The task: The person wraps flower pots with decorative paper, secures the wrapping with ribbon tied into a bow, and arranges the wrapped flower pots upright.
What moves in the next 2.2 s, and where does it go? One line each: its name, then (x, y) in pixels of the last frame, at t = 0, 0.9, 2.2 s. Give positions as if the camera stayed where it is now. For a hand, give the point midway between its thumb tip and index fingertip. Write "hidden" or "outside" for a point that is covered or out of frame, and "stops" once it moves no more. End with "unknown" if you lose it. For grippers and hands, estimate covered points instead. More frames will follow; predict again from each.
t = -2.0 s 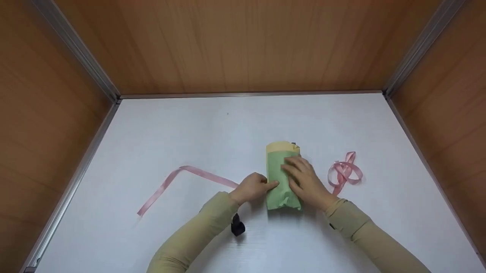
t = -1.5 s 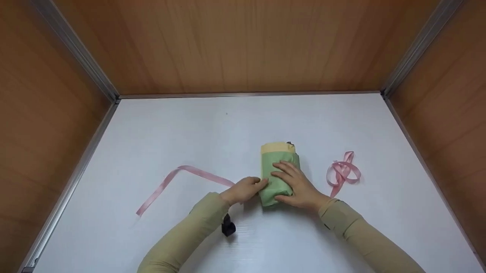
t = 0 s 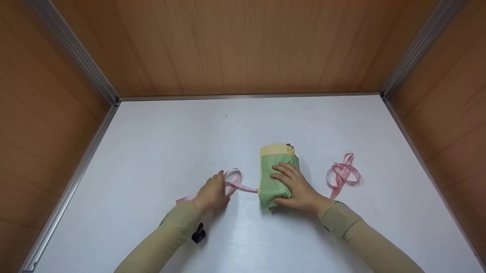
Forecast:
pink satin ribbon: (250, 189) (251, 180) (255, 171)
left hand: (223, 187) (221, 177) (232, 152)

